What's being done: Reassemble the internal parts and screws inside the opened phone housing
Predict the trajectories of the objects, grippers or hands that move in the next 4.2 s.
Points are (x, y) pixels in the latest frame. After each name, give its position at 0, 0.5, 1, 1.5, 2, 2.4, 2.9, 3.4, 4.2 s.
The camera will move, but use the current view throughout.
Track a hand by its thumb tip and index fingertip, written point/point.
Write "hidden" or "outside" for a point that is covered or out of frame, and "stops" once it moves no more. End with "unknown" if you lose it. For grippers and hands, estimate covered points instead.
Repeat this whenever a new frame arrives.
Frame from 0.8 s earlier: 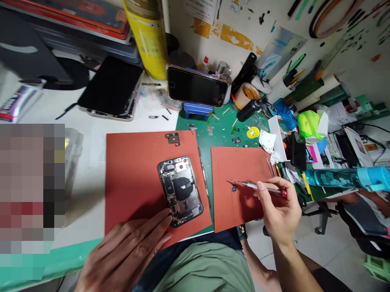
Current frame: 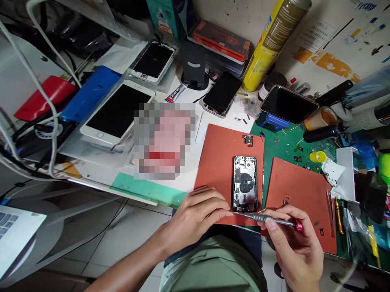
precision screwdriver with red cap: (270, 219) (271, 221) (270, 223) (276, 224) (265, 205) (261, 202) (259, 203) (253, 204) (250, 202)
left hand: (227, 210)/(232, 216) (226, 209)/(232, 217) (226, 211)/(232, 215) (230, 214)/(231, 212) (227, 215)/(235, 208) (226, 214)/(234, 208) (227, 215)/(230, 211) (227, 217)/(227, 217) (228, 217)/(230, 214)
right hand: (269, 225)/(278, 213) (269, 225)/(278, 215) (267, 229)/(277, 219) (274, 228)/(286, 217) (262, 208)/(263, 200) (260, 205)/(258, 196) (258, 206)/(253, 197) (250, 205)/(243, 201) (248, 202)/(240, 202)

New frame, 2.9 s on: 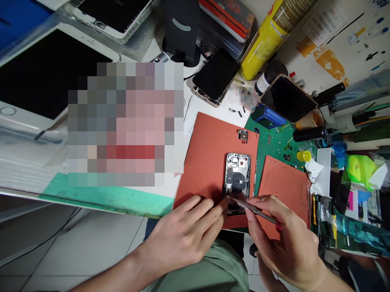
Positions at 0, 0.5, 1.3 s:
precision screwdriver with red cap: (257, 211) (251, 213) (249, 211)
left hand: (216, 221)/(220, 216) (218, 224)/(217, 223) (218, 224)/(220, 219)
right hand: (255, 213)/(252, 205) (247, 213)/(240, 210) (246, 210)/(237, 212)

